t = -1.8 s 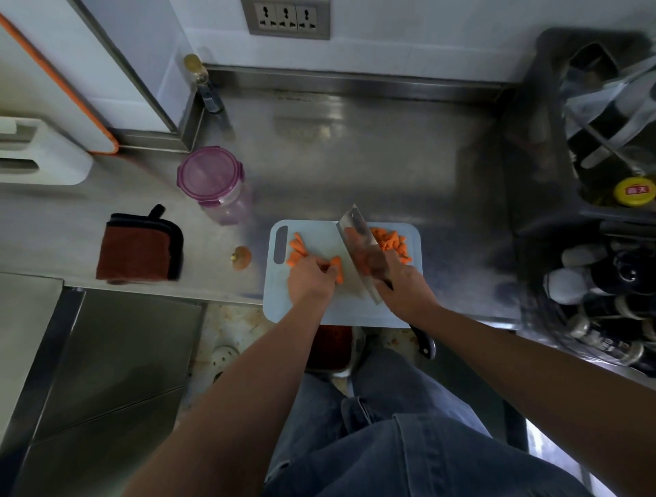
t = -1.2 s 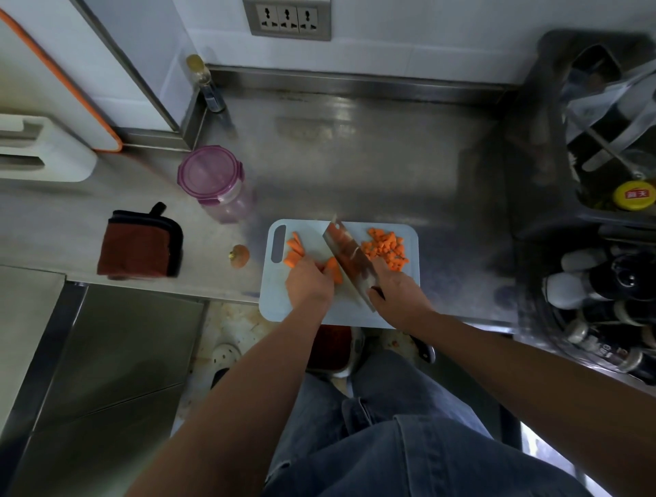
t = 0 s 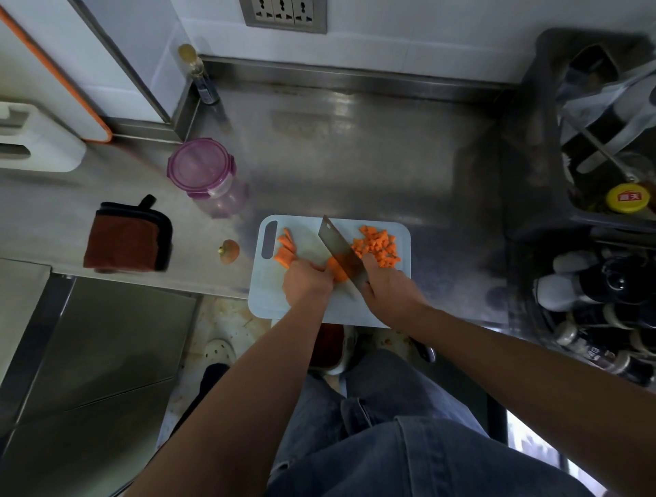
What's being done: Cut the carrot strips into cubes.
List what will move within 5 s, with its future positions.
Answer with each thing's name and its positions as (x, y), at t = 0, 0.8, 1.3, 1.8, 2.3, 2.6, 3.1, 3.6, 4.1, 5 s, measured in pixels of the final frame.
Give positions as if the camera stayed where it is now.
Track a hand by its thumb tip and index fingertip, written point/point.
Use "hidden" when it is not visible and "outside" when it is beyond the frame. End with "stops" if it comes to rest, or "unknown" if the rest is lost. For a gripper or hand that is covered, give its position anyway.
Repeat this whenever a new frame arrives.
steel cleaver with black handle: (345, 257) (330, 253) (329, 252) (333, 253) (331, 254) (328, 253) (324, 253) (352, 235) (372, 237) (362, 240)
left hand: (331, 258)/(327, 274) (326, 272)/(324, 277) (328, 274)/(326, 275) (330, 270)/(327, 278) (329, 271)/(324, 277) (331, 272)/(326, 277) (329, 273)/(324, 275) (326, 262)/(320, 273) (331, 268)/(341, 248) (330, 271)/(323, 258)
right hand: (367, 281)/(360, 261) (357, 283)/(335, 226) (355, 288)/(338, 232) (356, 284)/(343, 229) (355, 286)/(338, 229) (353, 287)/(334, 231) (353, 290)/(335, 235) (366, 260)/(363, 202) (381, 263)/(385, 207) (373, 265)/(374, 210)

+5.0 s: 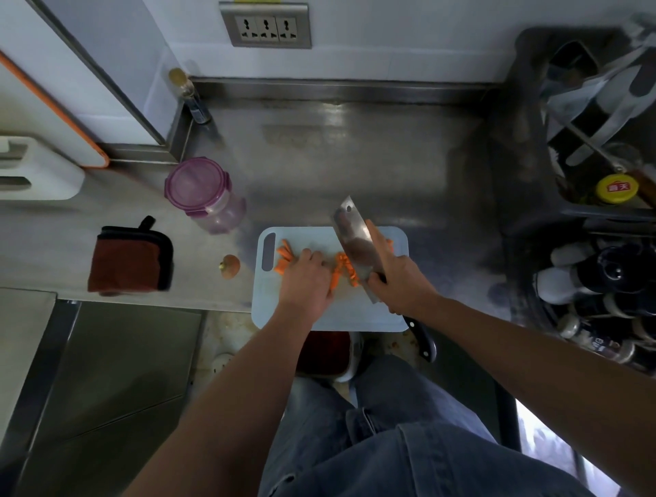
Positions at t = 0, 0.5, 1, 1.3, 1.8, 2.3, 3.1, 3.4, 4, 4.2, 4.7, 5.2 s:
steel cleaver with black handle: (360, 247) (344, 269) (356, 260) (351, 257) (336, 259) (332, 256) (332, 255) (331, 257) (330, 253) (330, 251) (324, 257) (324, 255)
bunch of orange carrot strips: (337, 273) (323, 282) (342, 277) (336, 278) (336, 279) (334, 279) (333, 280) stops
left hand: (330, 280)/(323, 267) (326, 279)/(309, 276) (342, 269)/(330, 263) (332, 278)/(324, 264) (327, 275)/(328, 269) (326, 275)/(327, 274) (327, 276)/(325, 268) (325, 277)/(325, 274) stops
right hand: (372, 271)/(369, 217) (357, 285)/(350, 237) (375, 281)/(366, 233) (367, 280)/(357, 232) (357, 286)/(343, 234) (354, 289)/(339, 233) (351, 279)/(339, 230) (351, 286)/(337, 232) (351, 280)/(341, 229) (348, 277)/(338, 226) (344, 290)/(331, 233) (344, 281)/(333, 228)

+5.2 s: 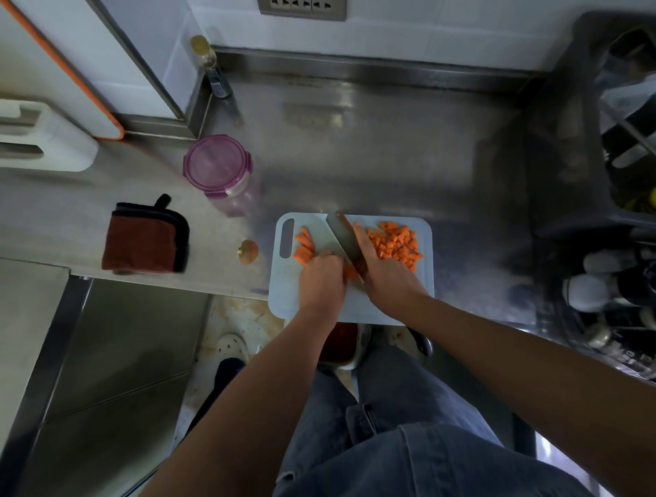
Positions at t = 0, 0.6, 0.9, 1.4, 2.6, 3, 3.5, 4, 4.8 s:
steel cleaver with black handle: (348, 247) (347, 250) (342, 247) (353, 247) (353, 249) (347, 248) (344, 248) (362, 239) (355, 260)
left hand: (342, 267)/(344, 266) (338, 264)/(342, 267) (336, 264)/(339, 267) (336, 271)/(338, 268) (339, 266)/(339, 268) (336, 265)/(336, 268) (337, 269)/(339, 272) (328, 272)/(332, 265) (317, 289)/(323, 281)
right hand: (367, 275)/(360, 219) (365, 281)/(355, 226) (363, 285)/(353, 226) (369, 274)/(365, 223) (363, 278)/(365, 226) (360, 283)/(359, 227) (358, 288)/(357, 230) (372, 264)/(378, 214) (369, 287)/(373, 237)

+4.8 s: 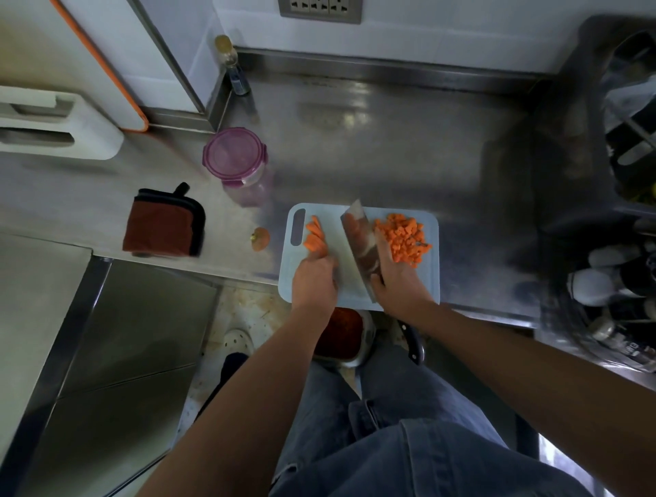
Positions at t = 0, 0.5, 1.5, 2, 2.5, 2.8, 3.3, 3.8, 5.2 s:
steel cleaver with black handle: (363, 247) (372, 239) (368, 236) (369, 235) (368, 235) (367, 235) (369, 233) (374, 230) (381, 238)
orange carrot slices: (314, 243) (316, 246) (317, 248) (315, 250) (318, 251) (320, 253) (333, 258) (338, 254) (368, 258)
left hand: (325, 275)/(331, 269) (313, 246)/(298, 239) (325, 249)/(312, 250) (327, 247)/(308, 240) (325, 251)/(303, 229) (331, 256)/(310, 243) (332, 254)/(320, 250) (318, 253)/(315, 246) (364, 253)/(361, 270)
right hand: (376, 273)/(381, 225) (377, 257)/(382, 215) (374, 257)/(377, 216) (375, 254)/(378, 215) (374, 254)/(377, 215) (372, 256)/(374, 216) (374, 254)/(375, 214) (378, 251)/(380, 216) (397, 264)/(392, 221)

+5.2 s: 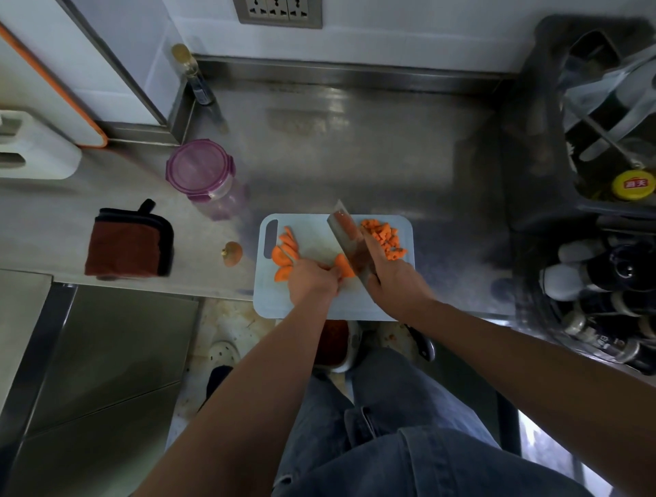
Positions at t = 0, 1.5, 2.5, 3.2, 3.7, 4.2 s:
steel cleaver with black handle: (354, 247) (336, 245) (338, 247) (333, 246) (333, 252) (360, 235)
left hand: (339, 262)/(337, 279) (335, 265)/(334, 274) (337, 263)/(336, 272) (334, 269)/(335, 275) (336, 266)/(336, 285) (328, 271)/(332, 274)
right hand: (372, 272)/(364, 229) (364, 283)/(348, 239) (360, 281)/(345, 239) (356, 280)/(343, 240) (355, 277)/(356, 273) (372, 253)/(369, 246)

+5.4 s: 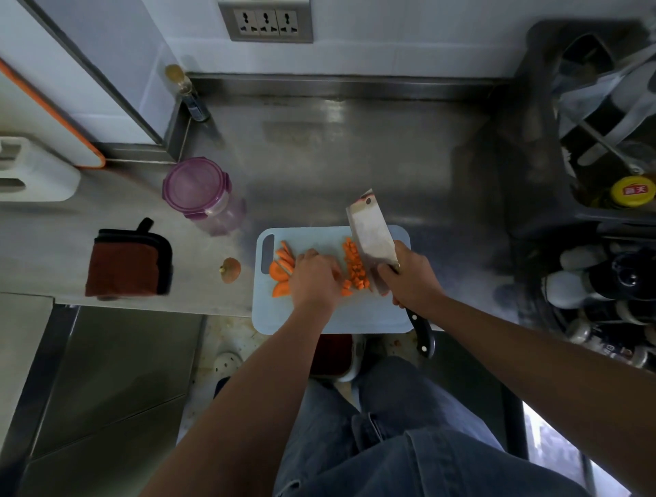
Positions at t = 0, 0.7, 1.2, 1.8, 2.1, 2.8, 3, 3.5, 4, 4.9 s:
steel cleaver with black handle: (374, 242) (382, 236) (363, 246) (352, 254) (344, 253) (342, 253) (346, 249) (337, 253) (346, 255) (335, 254)
orange carrot slices: (347, 284) (341, 284) (330, 283) (334, 276) (332, 277) (333, 278) (332, 277) (347, 275) (333, 278) (334, 277)
left hand: (332, 269)/(336, 268) (342, 285)/(336, 261) (329, 286)/(318, 268) (334, 273)/(320, 261) (327, 279)/(314, 267) (330, 278)/(314, 272) (338, 272)/(314, 270) (328, 242)/(338, 260) (329, 288)/(321, 269) (330, 276)/(328, 270)
right hand: (383, 262)/(382, 251) (385, 259)/(391, 252) (373, 268)/(375, 249) (368, 276)/(368, 269) (362, 278)/(361, 269) (359, 280)/(357, 268) (363, 272)/(361, 257) (363, 285)/(356, 260) (361, 278)/(365, 275) (351, 277)/(345, 250)

